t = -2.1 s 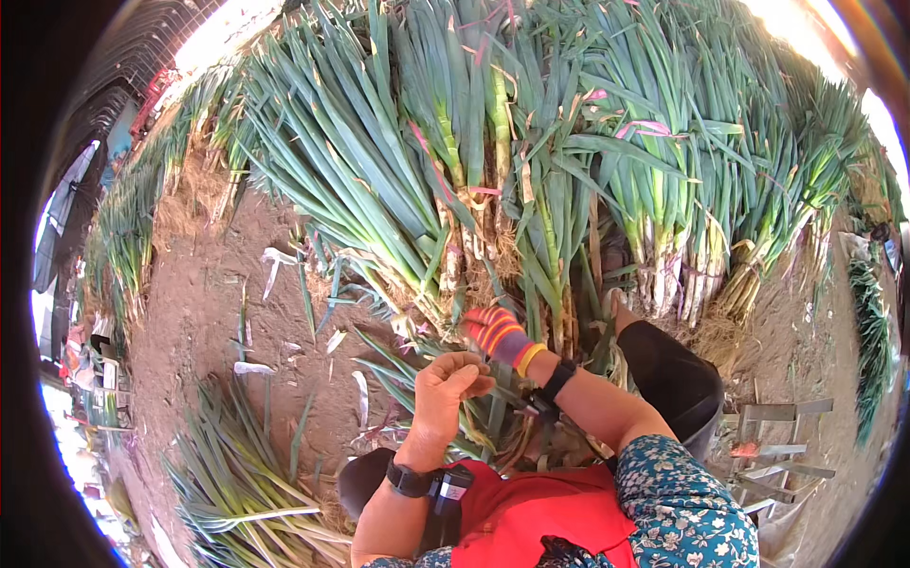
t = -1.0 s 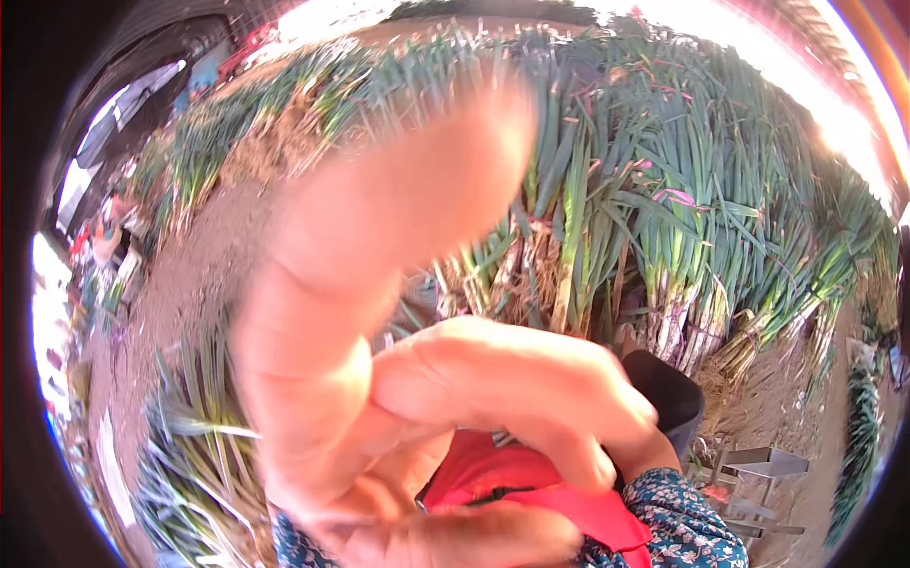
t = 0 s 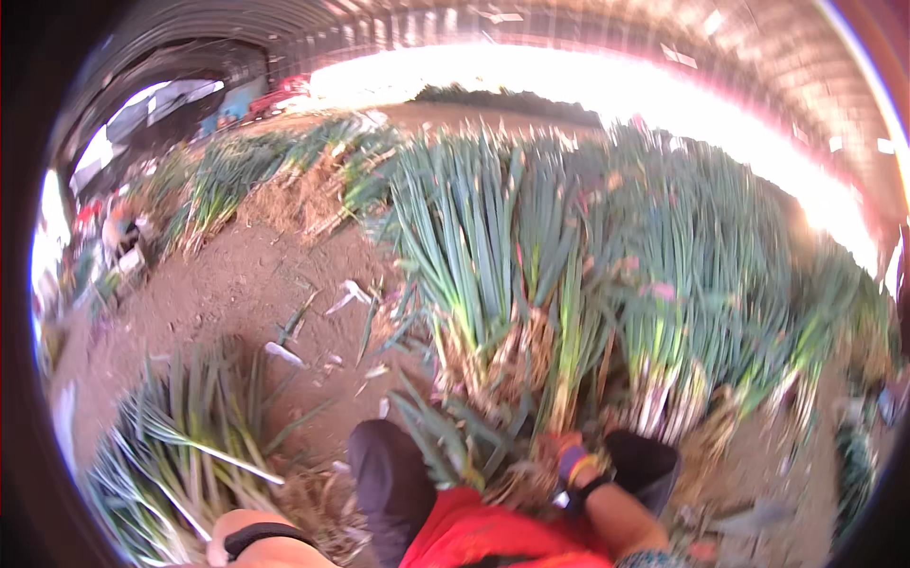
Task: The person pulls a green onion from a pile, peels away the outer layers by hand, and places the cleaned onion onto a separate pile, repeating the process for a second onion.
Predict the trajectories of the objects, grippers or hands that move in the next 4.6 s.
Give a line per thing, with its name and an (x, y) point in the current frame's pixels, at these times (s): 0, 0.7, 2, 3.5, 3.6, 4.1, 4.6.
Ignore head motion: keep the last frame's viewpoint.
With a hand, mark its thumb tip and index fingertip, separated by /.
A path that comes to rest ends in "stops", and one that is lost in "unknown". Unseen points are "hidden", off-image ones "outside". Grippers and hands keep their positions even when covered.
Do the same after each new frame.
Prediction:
thick green onion with long white stalk: (570, 348) (571, 337) (493, 290) (410, 374) (417, 376) (390, 376) (441, 373)
right hand: (532, 436)/(535, 442) (523, 467)/(522, 455) (522, 412)/(536, 397) (467, 421)/(466, 400) (468, 420)/(472, 405) (572, 413)/(584, 404) (470, 448)/(469, 416)

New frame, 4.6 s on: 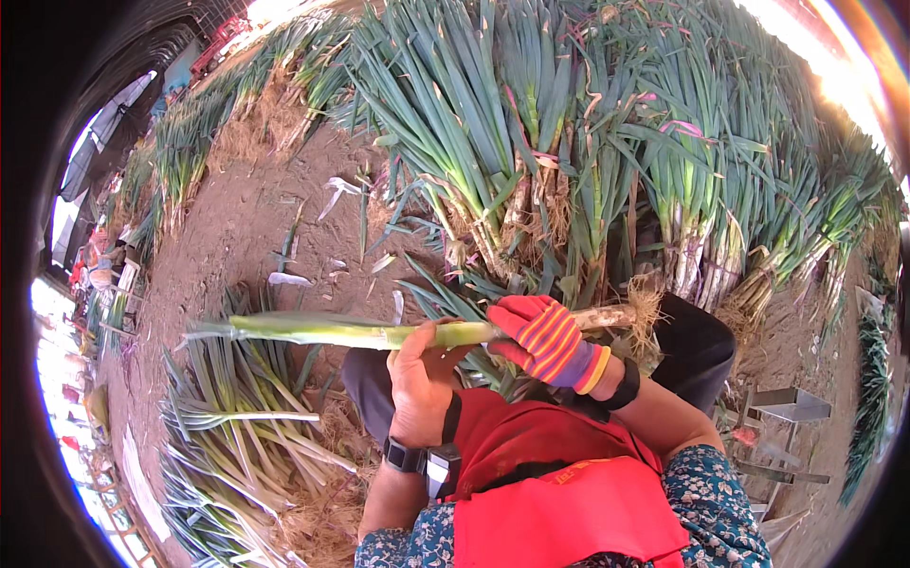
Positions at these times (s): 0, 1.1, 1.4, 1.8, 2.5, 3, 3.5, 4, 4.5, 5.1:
thick green onion with long white stalk: (398, 337) (373, 362) (372, 372) (380, 377) (366, 333) (384, 367) (345, 384) (366, 363) (338, 365) (358, 365)
left hand: (428, 330)/(434, 319) (423, 371)/(404, 325) (432, 385)/(416, 343) (440, 391)/(426, 352) (387, 350)/(384, 316) (433, 373)/(414, 346) (326, 405)/(307, 380) (343, 362)/(343, 352) (312, 355)/(325, 357) (353, 366)/(373, 341)
right hand: (503, 348)/(496, 310) (510, 348)/(504, 306) (487, 365)/(481, 334) (528, 299)/(535, 295) (517, 354)/(511, 314) (495, 333)/(498, 319) (667, 280)/(669, 275) (570, 327)/(563, 306) (646, 293)/(640, 274) (509, 362)/(501, 327)

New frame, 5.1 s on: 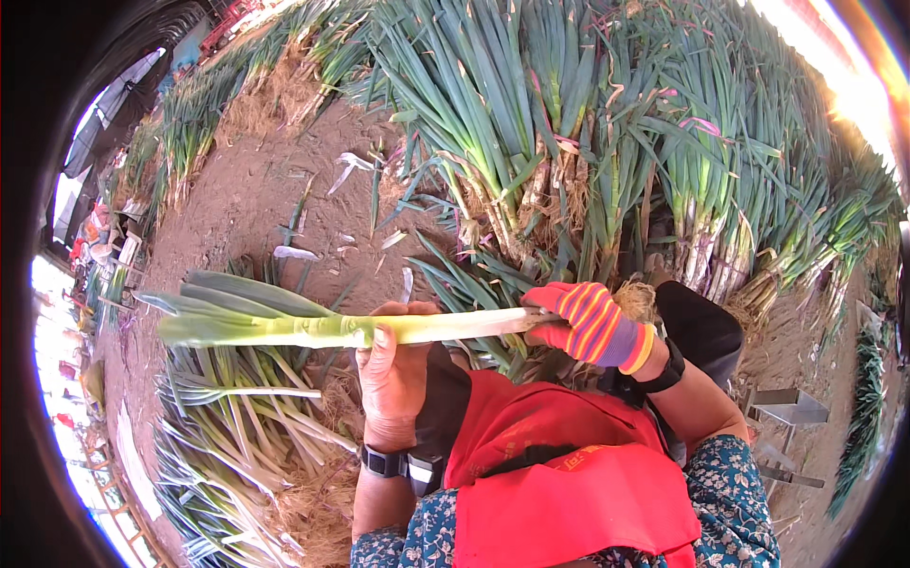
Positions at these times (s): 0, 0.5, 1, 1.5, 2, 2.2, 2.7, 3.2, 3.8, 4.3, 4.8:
thick green onion with long white stalk: (381, 331) (359, 274) (379, 238) (408, 240) (431, 301) (416, 302) (390, 290) (399, 295) (420, 306) (414, 295) (429, 299)
left hand: (378, 330)/(400, 307) (436, 305)/(439, 287) (458, 298)/(461, 301) (512, 347)/(515, 336) (446, 293)/(452, 286) (425, 300)/(429, 291) (368, 293)/(374, 284) (385, 292)/(394, 288) (414, 298)/(420, 297) (394, 290)/(406, 289) (409, 293)/(417, 289)
right hand: (537, 337)/(531, 301) (516, 338)/(509, 315) (519, 311)/(518, 298) (534, 289)/(534, 269) (508, 291)/(505, 269) (584, 244)/(580, 247) (597, 311)/(600, 282) (583, 308)/(580, 298) (504, 310)/(492, 291) (523, 369)/(519, 356) (550, 296)/(538, 282)

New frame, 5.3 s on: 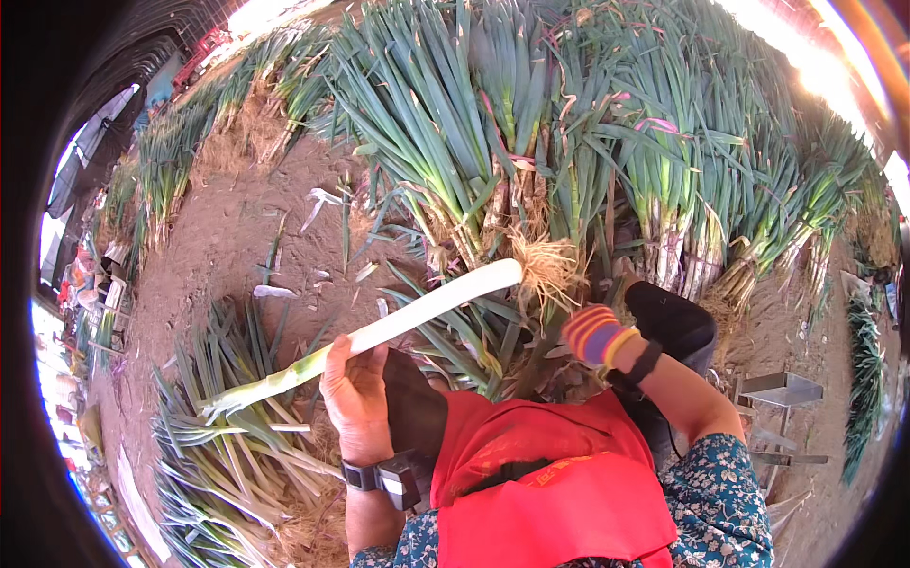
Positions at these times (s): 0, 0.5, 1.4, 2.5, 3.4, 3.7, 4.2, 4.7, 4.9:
thick green onion with long white stalk: (363, 339) (376, 349) (340, 379) (255, 418) hidden hidden hidden hidden hidden
green onion with wilted leaves and brownish stalk: hidden hidden hidden hidden (526, 143) (518, 138) (524, 147) (508, 191) (513, 200)
left hand: (342, 341)/(349, 336) (358, 356)/(358, 334) (361, 393)/(344, 360) (302, 427)/(287, 399) (398, 267)/(406, 265) (459, 266)/(465, 268) (536, 258)/(543, 240) (748, 543)/(799, 472) (717, 484)/(758, 401)
right hand: (572, 344)/(573, 339) (547, 310)/(536, 278) (514, 333)/(505, 310) (541, 306)/(558, 305) (500, 248)/(510, 234) (493, 225)/(511, 211) (533, 250)/(526, 251) (547, 324)/(548, 317) (573, 345)/(566, 336)

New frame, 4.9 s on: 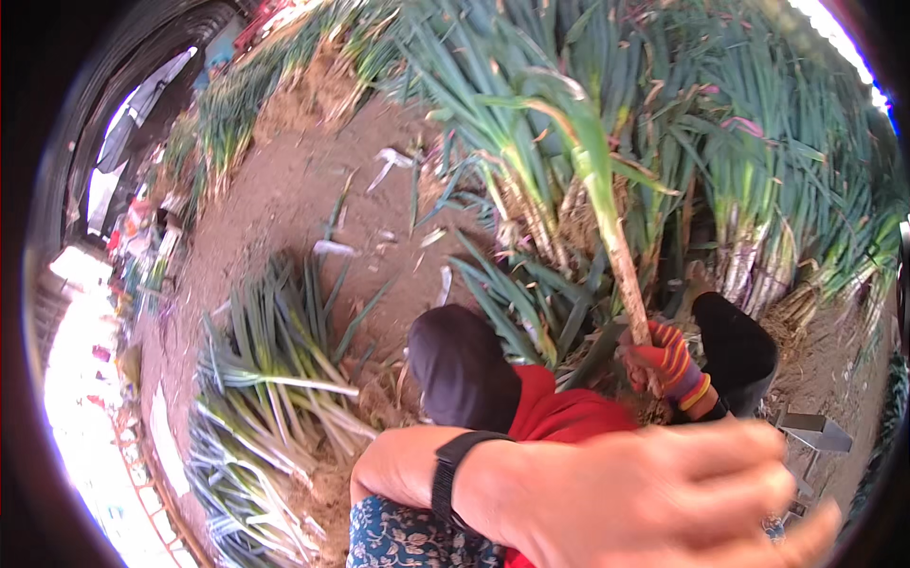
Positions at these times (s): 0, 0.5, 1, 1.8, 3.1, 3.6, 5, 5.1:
green onion with wilted leaves and brownish stalk: (600, 192) (513, 208) (536, 336) (493, 348) hidden hidden hidden hidden
green onion with long straight leaves: hidden hidden hidden hidden hidden (612, 110) (641, 124) (642, 123)
left hand: (743, 559)/(806, 491) (520, 226)/(532, 220) (537, 287)/(546, 305) (481, 353)/(490, 321) (502, 312)/(507, 325) (534, 246)/(540, 259) (584, 259)/(585, 270) (584, 258)/(585, 268)
right hand: (637, 352)/(631, 341) (603, 375)/(593, 367) (598, 261)/(595, 251) (533, 297)/(526, 242) (573, 262)/(573, 250) (577, 251)/(574, 248) (617, 212)/(637, 203) (617, 208)/(637, 201)

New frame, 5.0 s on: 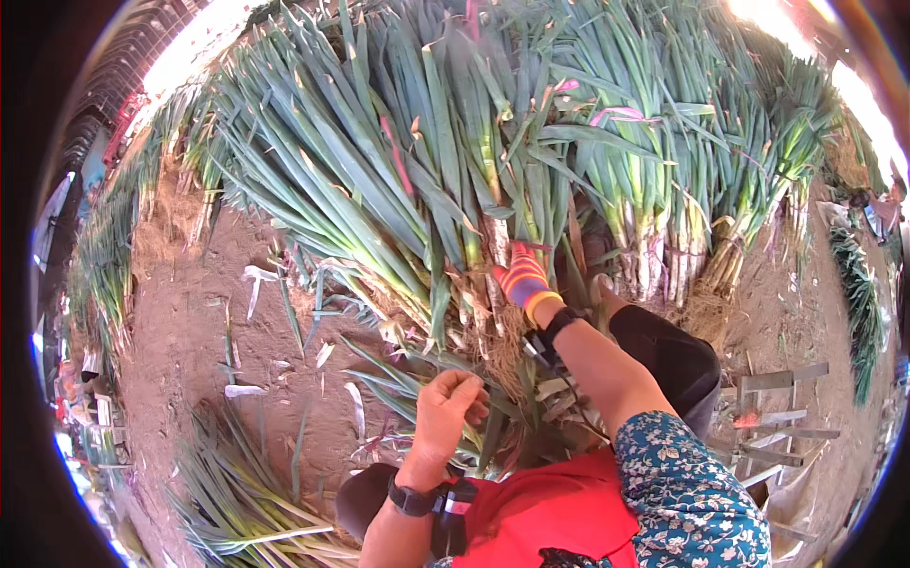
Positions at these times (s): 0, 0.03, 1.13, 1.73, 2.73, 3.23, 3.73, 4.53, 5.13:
green onion with long straight leaves: (492, 177) (492, 176) (472, 442) (412, 441) outside (367, 546) (391, 524) (326, 524) (301, 519)
left hand: (474, 380)/(480, 387) (473, 379)/(480, 385) (391, 355)/(408, 332) (419, 372)/(419, 348) (303, 415)/(397, 376) (401, 415)/(402, 377) (424, 420)/(421, 376) (390, 419)/(388, 398) (331, 439)/(328, 414)
right hand: (497, 267)/(516, 247) (495, 264)/(515, 244) (508, 425)/(502, 393) (441, 404)/(461, 361) (489, 463)/(480, 432) (442, 420)/(430, 339) (399, 347)/(399, 342) (501, 415)/(491, 423) (465, 427)/(446, 393)

